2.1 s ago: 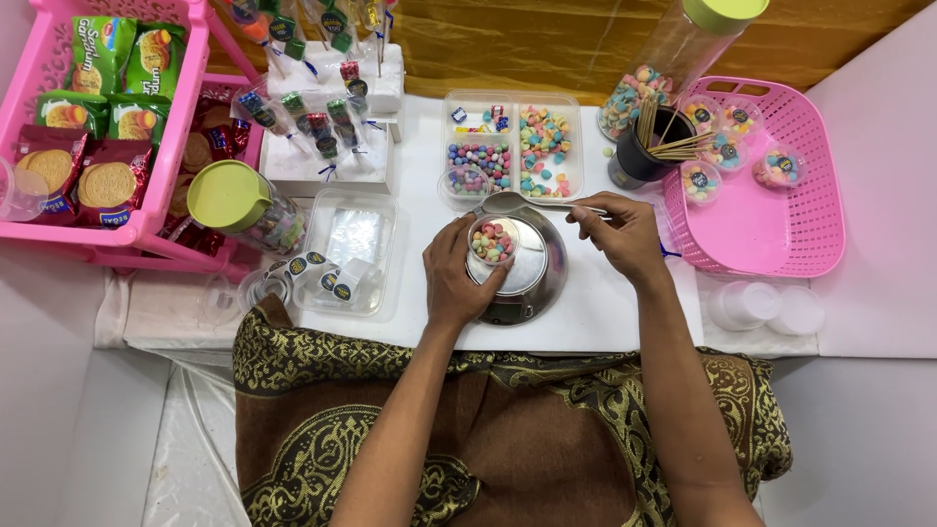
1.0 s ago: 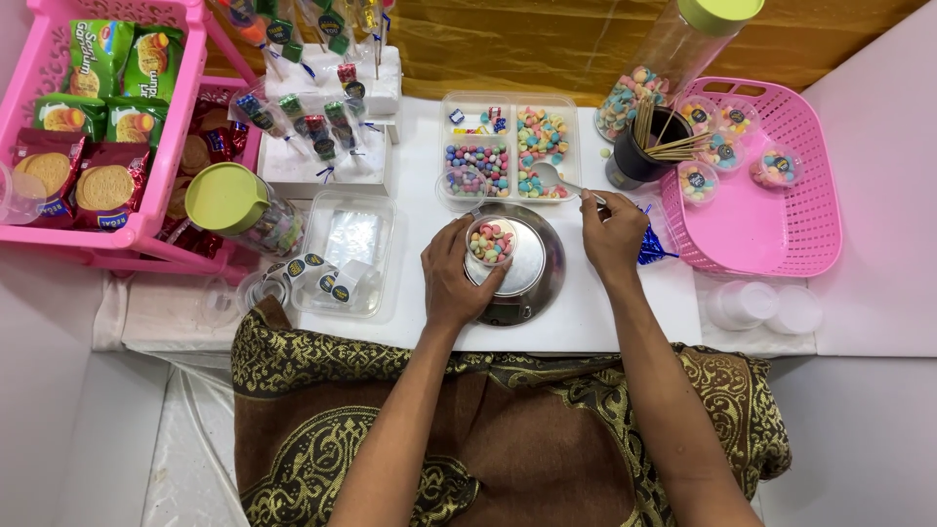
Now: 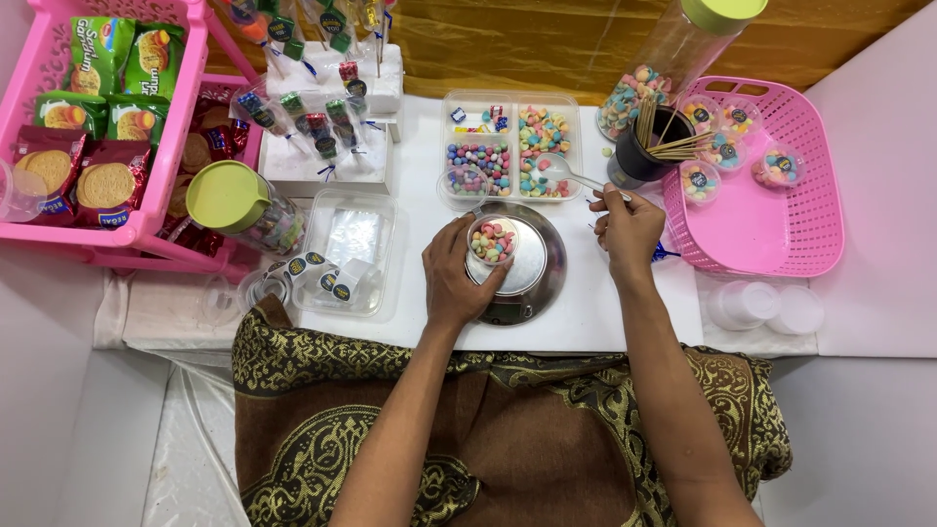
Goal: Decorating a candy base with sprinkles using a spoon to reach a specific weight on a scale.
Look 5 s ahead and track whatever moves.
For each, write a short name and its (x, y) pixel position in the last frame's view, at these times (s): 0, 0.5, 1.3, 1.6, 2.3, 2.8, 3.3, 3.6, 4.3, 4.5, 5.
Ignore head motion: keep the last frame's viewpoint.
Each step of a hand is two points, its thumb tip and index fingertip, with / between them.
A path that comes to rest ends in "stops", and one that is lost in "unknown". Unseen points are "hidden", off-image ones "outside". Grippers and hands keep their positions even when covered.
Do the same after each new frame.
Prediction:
clear plastic spoon: (574, 176) (532, 207) (559, 184) (588, 169) (565, 183) (570, 182) (585, 173) (573, 177) (567, 186) (571, 181) (550, 196)
blue candy piece: hidden hidden hidden hidden hidden hidden hidden hidden (538, 177) (540, 174) (514, 199)
right hand: (611, 189)/(598, 194) (577, 205)/(572, 212) (608, 185)/(598, 197) (611, 184)/(605, 186) (592, 193)/(583, 198) (595, 194)/(585, 199) (608, 188)/(602, 191) (592, 190)/(590, 188) (597, 195)/(586, 200) stops

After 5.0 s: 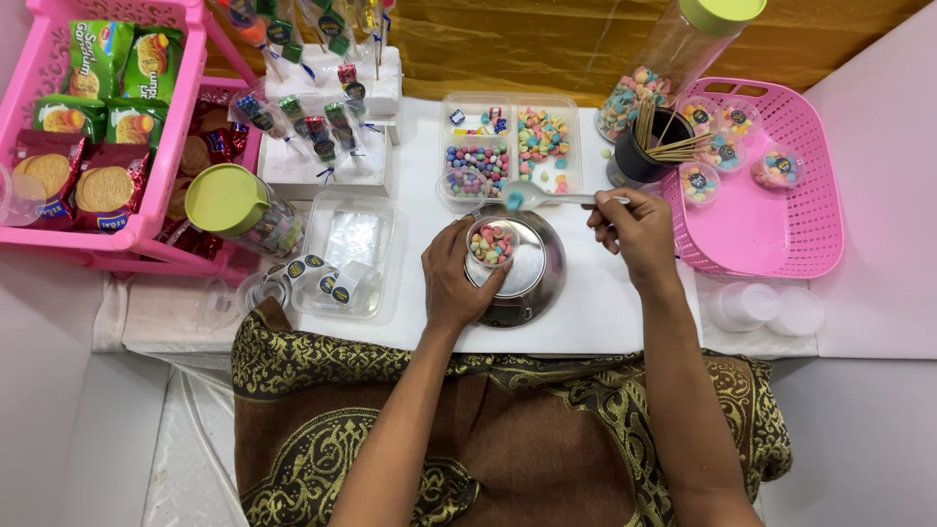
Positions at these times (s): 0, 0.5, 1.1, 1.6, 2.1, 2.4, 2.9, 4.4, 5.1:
clear plastic spoon: (550, 198) (530, 204) (533, 205) (566, 184) (563, 186) (565, 185) (563, 178) (566, 182) (572, 177)
blue candy piece: (514, 201) (495, 236) stops
right hand: (602, 198)/(594, 204) (569, 212)/(564, 209) (585, 204)/(577, 207) (588, 198)/(585, 195) (591, 199)/(580, 201) (590, 200)/(583, 201) (594, 198)/(583, 199) (591, 191)/(580, 202) (609, 187)/(596, 195)

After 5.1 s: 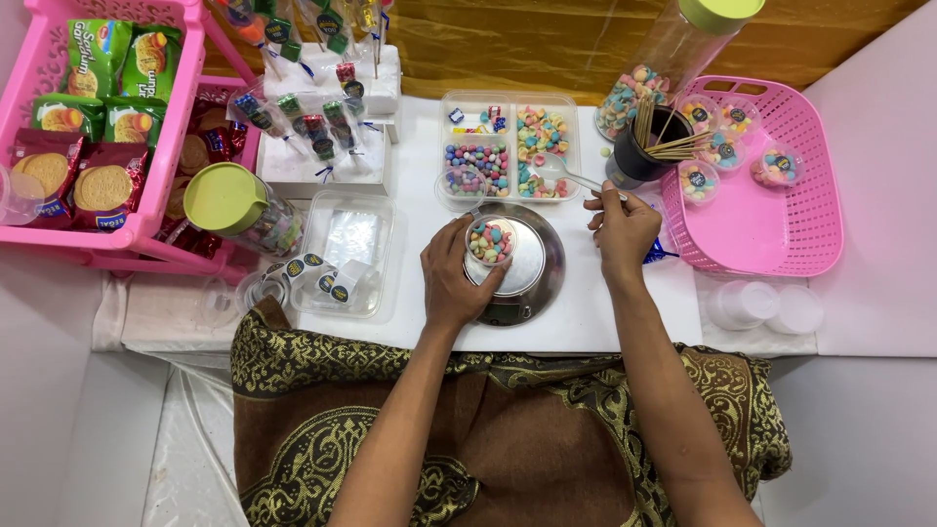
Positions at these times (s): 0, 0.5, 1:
right hand: (610, 186)/(596, 194) (589, 193)/(583, 200) (591, 193)/(580, 200)

